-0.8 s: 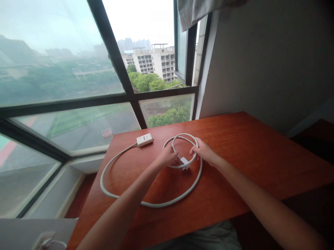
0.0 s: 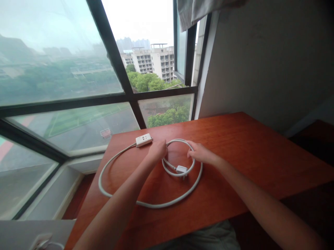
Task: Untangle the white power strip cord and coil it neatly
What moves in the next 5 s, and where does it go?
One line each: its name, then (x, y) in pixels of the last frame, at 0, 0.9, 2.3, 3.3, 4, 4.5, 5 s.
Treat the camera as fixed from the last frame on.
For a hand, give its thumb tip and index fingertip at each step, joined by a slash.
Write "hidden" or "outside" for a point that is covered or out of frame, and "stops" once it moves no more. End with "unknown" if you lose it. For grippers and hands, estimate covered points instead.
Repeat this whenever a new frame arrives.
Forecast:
left hand: (165, 147)/(165, 147) (169, 147)/(170, 143) (167, 149)/(169, 146) (167, 150)/(166, 150) (160, 155)/(159, 156) (159, 156)/(159, 156) (179, 173)/(177, 172)
right hand: (191, 154)/(182, 145) (187, 157)/(189, 146) (189, 175)/(194, 158) (198, 164)/(200, 160) (195, 156)/(192, 151) (195, 155)/(193, 154) (186, 170)/(183, 169)

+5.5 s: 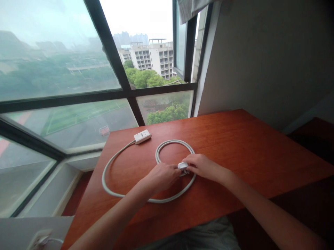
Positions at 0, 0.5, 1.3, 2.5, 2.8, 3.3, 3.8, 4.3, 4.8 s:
white power strip with cord: (157, 166) (157, 166) (158, 166) (160, 166) (163, 163) (166, 163) (166, 162) (165, 162) (168, 158)
left hand: (178, 176)/(179, 177) (176, 181)/(178, 180) (175, 177)/(176, 174) (161, 151)/(160, 152) (164, 154)/(160, 156) (165, 156)/(161, 157) (163, 158)/(158, 160) (164, 158)/(161, 158) (167, 157)/(164, 157)
right hand: (187, 168)/(182, 168) (187, 168)/(183, 169) (190, 161)/(185, 156) (196, 153)/(195, 152) (195, 144)/(192, 142) (195, 144)/(193, 141) (194, 143)/(192, 140) (194, 148)/(193, 149) (198, 151)/(198, 147)

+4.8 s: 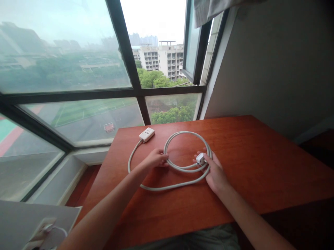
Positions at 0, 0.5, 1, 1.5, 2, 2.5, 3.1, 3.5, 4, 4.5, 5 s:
white power strip with cord: (174, 158) (178, 154) (178, 153) (178, 157) (177, 158) (184, 160) (182, 154) (184, 153) (185, 153) (185, 155) (180, 159)
left hand: (173, 157)/(169, 157) (176, 157)/(169, 163) (193, 147)/(199, 120) (188, 145)/(196, 127) (185, 143)/(189, 130) (185, 147)/(191, 140) (177, 142)/(172, 139) (178, 143)/(172, 144) (179, 147)/(173, 144) (179, 144)/(173, 145) (171, 147)/(169, 148)
right hand: (205, 154)/(205, 150) (203, 140)/(202, 138) (187, 137)/(183, 127) (188, 142)/(185, 133) (191, 145)/(192, 144) (189, 141)/(189, 137) (199, 148)/(199, 148) (206, 151)/(203, 155) (205, 147)/(205, 153) (204, 152)/(204, 158) (201, 157)/(204, 158)

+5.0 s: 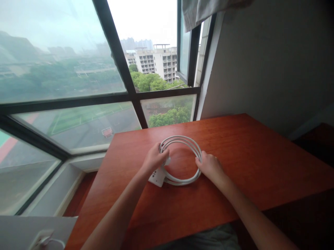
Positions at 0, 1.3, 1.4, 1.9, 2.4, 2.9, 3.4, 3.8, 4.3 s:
white power strip with cord: (177, 161) (199, 162) (205, 161) (216, 149) (215, 149) stops
left hand: (168, 150)/(166, 150) (182, 172)/(179, 152) (188, 167)/(186, 147) (201, 153)/(198, 135) (197, 147)/(192, 135) (190, 149)/(189, 137) (169, 153)/(171, 152) (172, 157)/(173, 156) (172, 157)/(173, 157)
right hand: (198, 158)/(202, 159) (217, 158)/(218, 155) (223, 157)/(224, 154) (235, 151)/(236, 149) (235, 152)/(234, 150) (230, 148)/(233, 145) (174, 152)/(172, 149) (175, 156)/(172, 153) (175, 156)/(172, 153)

